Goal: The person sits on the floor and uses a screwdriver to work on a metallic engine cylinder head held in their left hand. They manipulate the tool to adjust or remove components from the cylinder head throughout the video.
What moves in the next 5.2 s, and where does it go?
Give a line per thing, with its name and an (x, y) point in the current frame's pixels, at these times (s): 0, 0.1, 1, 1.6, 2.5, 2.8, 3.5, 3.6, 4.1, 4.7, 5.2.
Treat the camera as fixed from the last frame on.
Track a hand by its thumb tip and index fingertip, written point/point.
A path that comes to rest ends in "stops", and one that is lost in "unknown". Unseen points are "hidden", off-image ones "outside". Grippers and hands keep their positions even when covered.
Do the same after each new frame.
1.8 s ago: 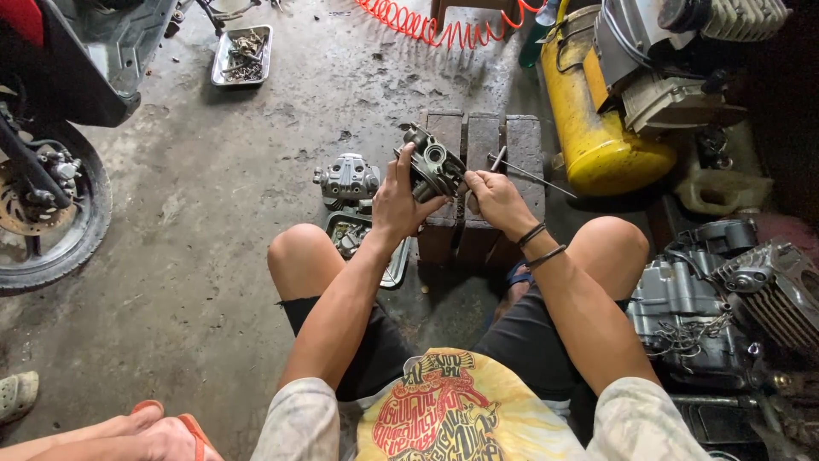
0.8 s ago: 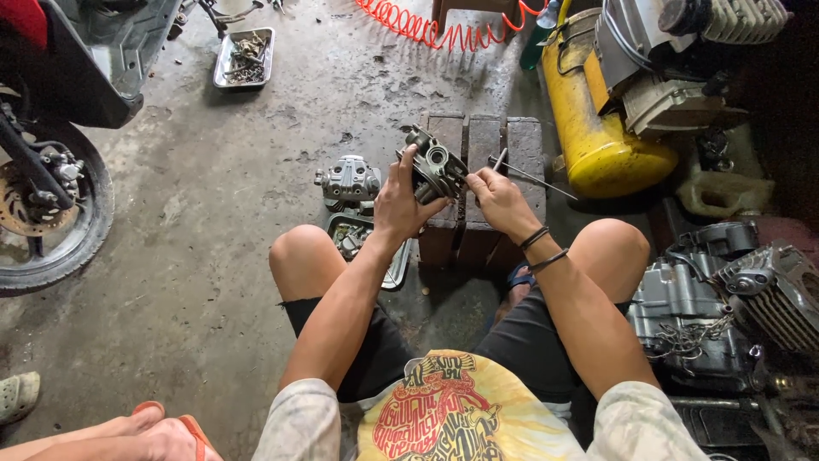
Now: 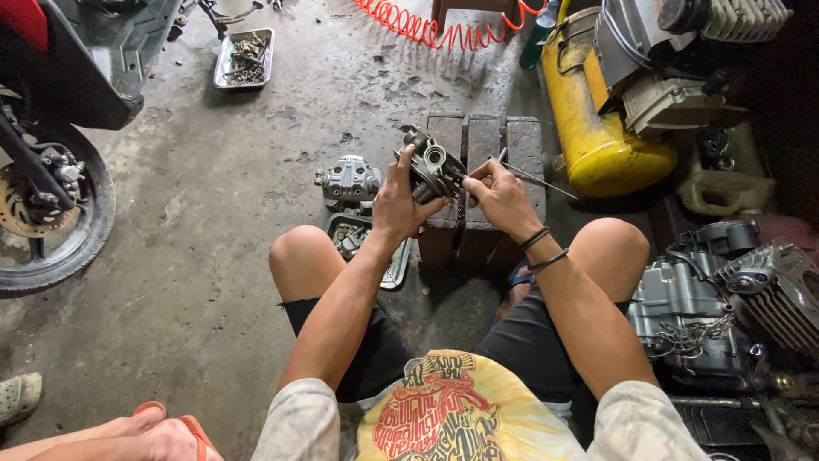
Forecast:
finned metal cylinder head: (433, 166) (432, 167) (435, 168) (434, 167) (434, 168) (434, 168) (418, 159) (417, 156) (436, 165) (430, 153) (429, 152)
short metal screwdriver tool: (472, 181) (473, 181) (476, 179) (477, 184) (474, 185) (474, 185) (523, 128) (535, 116) (519, 100) (473, 102) (464, 99)
left hand: (445, 202)/(409, 145) (445, 201)/(409, 145) (447, 203)/(414, 147) (448, 202)/(413, 146) (448, 202)/(414, 146) (447, 202)/(414, 145) (434, 180)/(392, 141) (426, 165)/(386, 135) (435, 159)/(415, 127) (432, 148)/(424, 122) (433, 143)/(420, 131)
right hand: (466, 183)/(470, 182) (467, 181)/(468, 186) (466, 174)/(468, 175) (465, 184)/(473, 178) (470, 172)/(469, 198) (470, 172)/(463, 197) (525, 137)/(527, 133) (546, 125)/(539, 125) (514, 98)/(510, 101) (468, 97)/(472, 99) (461, 97)/(457, 95)

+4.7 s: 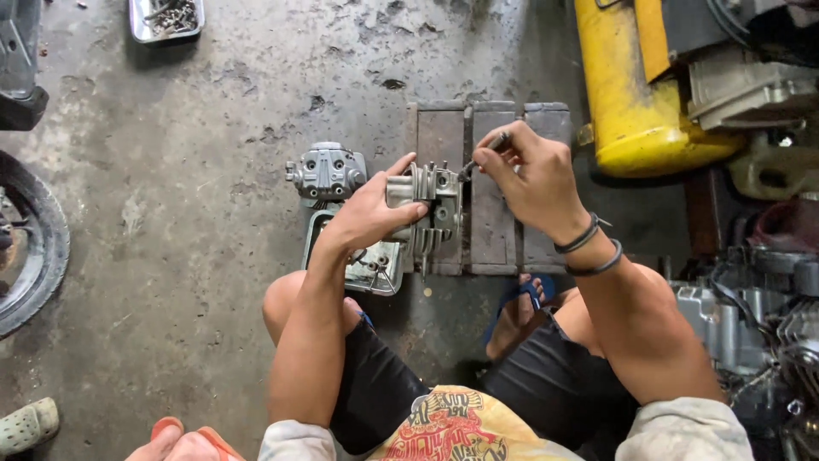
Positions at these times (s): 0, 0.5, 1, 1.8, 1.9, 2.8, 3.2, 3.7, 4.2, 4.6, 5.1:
finned metal cylinder head: (426, 209) (425, 203) (418, 197) (427, 189) (428, 189) (428, 191) (431, 194) (436, 195) (432, 194) (435, 196) (440, 199)
short metal screwdriver tool: (485, 152) (472, 145) (465, 149) (463, 155) (466, 154) (475, 171) (476, 177) (477, 165) (474, 173) (477, 165) (490, 167)
left hand: (429, 214)/(417, 154) (430, 202)/(413, 161) (418, 189)/(401, 147) (434, 210)/(427, 147) (435, 211)/(428, 147) (439, 226)/(435, 152) (440, 229)/(435, 156) (441, 227)/(435, 156) (445, 227)/(437, 155) (448, 228)/(437, 159) (455, 233)/(441, 163)
right hand: (478, 148)/(484, 147) (468, 144)/(463, 138) (460, 148)/(458, 139) (456, 150)/(455, 146) (461, 153)/(457, 149) (461, 176)/(460, 169) (464, 181)/(462, 174) (466, 170)/(464, 160) (464, 179)/(461, 170) (470, 167)/(469, 159) (488, 163)/(488, 159)

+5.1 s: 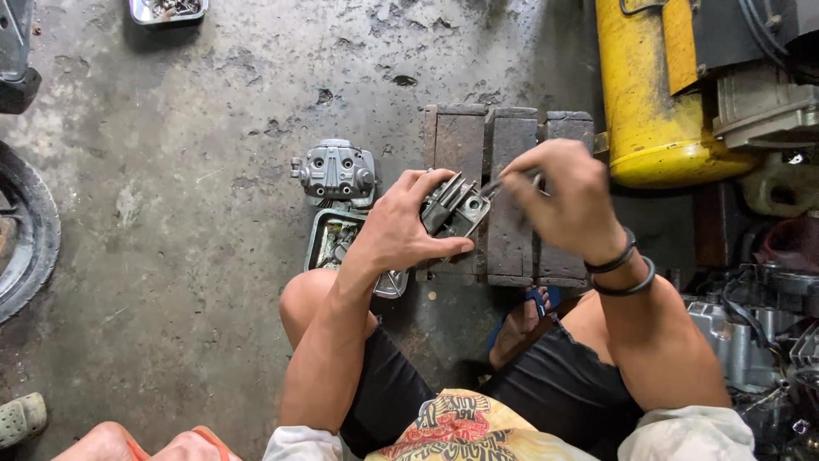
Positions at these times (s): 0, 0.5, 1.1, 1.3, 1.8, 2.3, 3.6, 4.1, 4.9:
finned metal cylinder head: (453, 213) (459, 227) (462, 234) (464, 235) (462, 234) (466, 232) (473, 236) stops
short metal screwdriver tool: (508, 181) (526, 186) (524, 208) (519, 213) (512, 210) (523, 204) (522, 209) (519, 211) (530, 205)
left hand: (469, 249)/(455, 174) (475, 273)/(456, 196) (458, 250)/(455, 203) (456, 250)/(457, 204) (456, 249)/(456, 203) (459, 249)/(460, 202) (470, 254)/(473, 207) stops
right hand: (505, 176)/(506, 172) (524, 176)/(527, 171) (510, 211)/(512, 201) (498, 219)/(497, 213) (493, 212)/(497, 207) (499, 208)/(503, 203) (504, 209)/(510, 205) (502, 218)/(505, 212) (514, 211)/(515, 203)

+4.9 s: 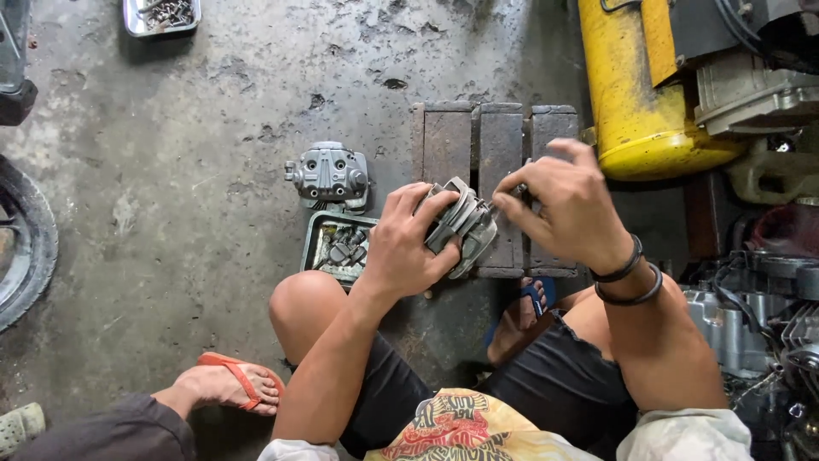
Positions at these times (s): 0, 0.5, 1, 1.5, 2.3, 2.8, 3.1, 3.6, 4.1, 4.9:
short metal screwdriver tool: (514, 193) (509, 188) (506, 194) (511, 195) (514, 192) (510, 186) (517, 183) (509, 198) (500, 203) (504, 209)
right hand: (500, 200)/(500, 192) (497, 192)/(500, 183) (488, 197)/(492, 191) (489, 203)/(492, 195) (499, 196)/(499, 190) (499, 189)/(500, 179) (504, 185)/(507, 177) (493, 206)/(492, 197) (483, 209)/(485, 199) (487, 222)/(488, 210)

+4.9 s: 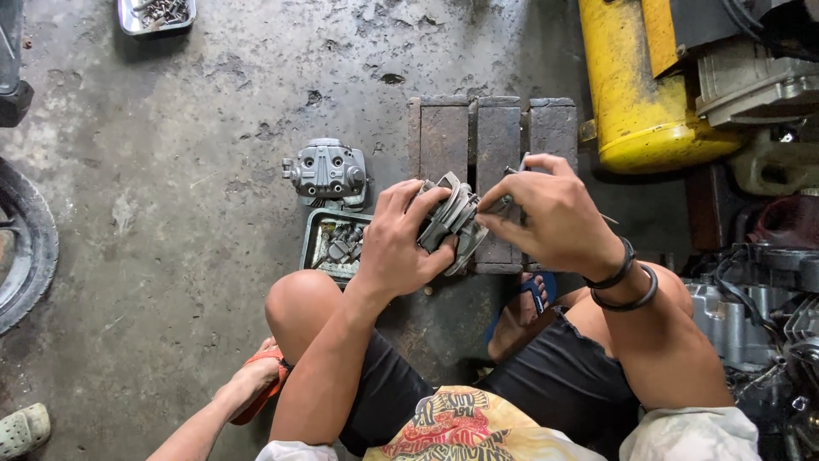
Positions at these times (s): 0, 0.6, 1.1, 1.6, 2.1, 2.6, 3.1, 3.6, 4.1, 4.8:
short metal screwdriver tool: (500, 205) (513, 197) (515, 197) (511, 195) (523, 182) (515, 196) (516, 190) (506, 200) stops
right hand: (483, 219)/(484, 206) (499, 210)/(502, 196) (499, 213)/(502, 197) (497, 206)/(501, 192) (511, 191)/(510, 175) (497, 213)/(499, 197) (495, 202)/(503, 188) (484, 208)/(488, 196) (486, 211)/(488, 201) (486, 202)/(486, 193)

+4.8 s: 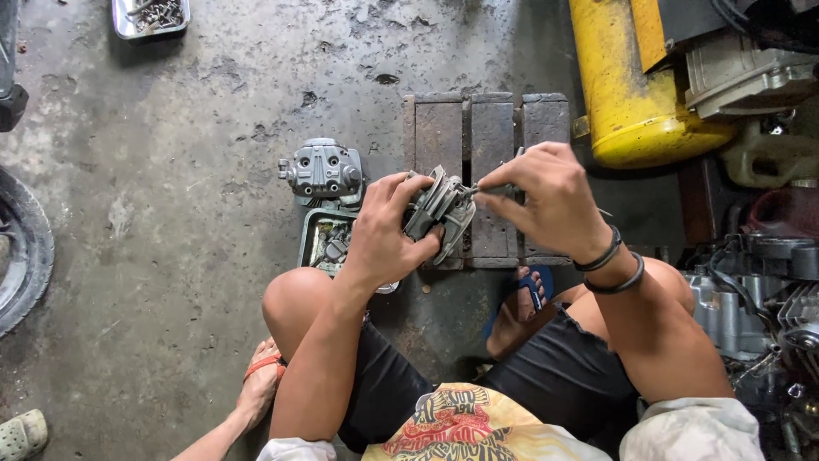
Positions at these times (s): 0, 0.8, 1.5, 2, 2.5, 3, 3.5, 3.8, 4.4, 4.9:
right hand: (481, 193)/(480, 184) (472, 202)/(469, 195) (471, 195)/(478, 202) (476, 201)/(476, 193) (478, 187)/(478, 171) (495, 194)/(489, 176) (487, 193)/(482, 189) (476, 198)/(473, 194) (481, 192)/(480, 189) (480, 188)/(481, 184)

